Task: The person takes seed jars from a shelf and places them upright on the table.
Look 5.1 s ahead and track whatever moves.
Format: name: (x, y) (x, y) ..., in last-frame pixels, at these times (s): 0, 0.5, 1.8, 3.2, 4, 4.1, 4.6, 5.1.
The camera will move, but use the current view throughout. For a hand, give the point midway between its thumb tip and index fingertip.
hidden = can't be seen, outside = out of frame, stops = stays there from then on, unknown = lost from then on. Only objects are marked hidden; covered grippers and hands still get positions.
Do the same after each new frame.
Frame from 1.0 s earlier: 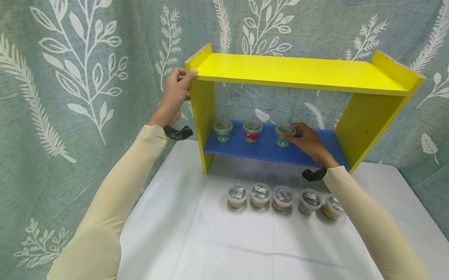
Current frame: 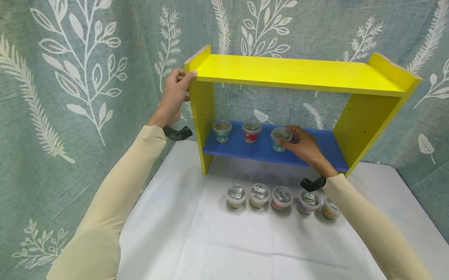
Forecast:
seed jar with teal label: (281, 139) (276, 143) (254, 150) (228, 170) (216, 182) (215, 184) (216, 189) (216, 190)
right hand: (273, 133) (267, 138) (246, 147) (221, 167) (208, 180) (207, 182) (207, 186) (207, 186)

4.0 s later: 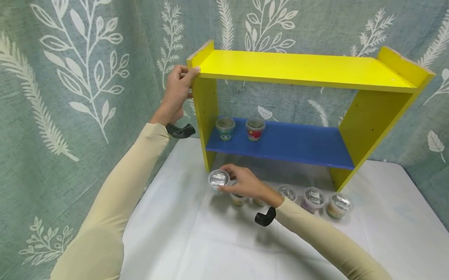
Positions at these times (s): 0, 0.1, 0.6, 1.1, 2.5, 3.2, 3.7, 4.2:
seed jar with teal label: (219, 181) (218, 183) (219, 187) stops
right hand: (211, 179) (210, 180) (210, 184) (210, 185) (246, 126) stops

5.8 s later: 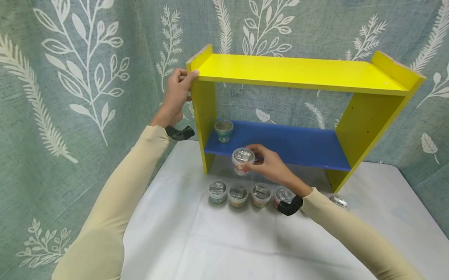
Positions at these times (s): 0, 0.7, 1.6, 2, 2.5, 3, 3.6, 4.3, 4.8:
seed jar with red label: (243, 161) (241, 182) (244, 201) (244, 206) (247, 214) stops
right hand: (236, 157) (233, 178) (236, 198) (236, 204) (238, 212) (238, 215) (240, 211) (235, 173) (225, 140)

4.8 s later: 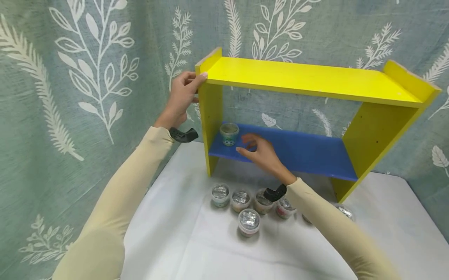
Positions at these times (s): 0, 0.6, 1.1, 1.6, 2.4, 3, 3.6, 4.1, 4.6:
seed jar with teal label: (229, 134) (229, 134) (228, 133) (229, 135) (237, 145) (247, 155) (257, 165) (266, 173) (272, 183)
right hand: (231, 143) (224, 132) (221, 128) (221, 129) (228, 140) (239, 151) (249, 161) (257, 169) (264, 178)

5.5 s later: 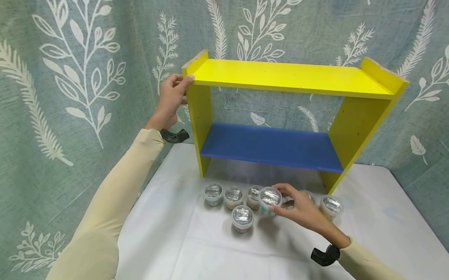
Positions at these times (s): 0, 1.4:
seed jar with teal label: (269, 201) (271, 222)
right hand: (262, 197) (262, 219)

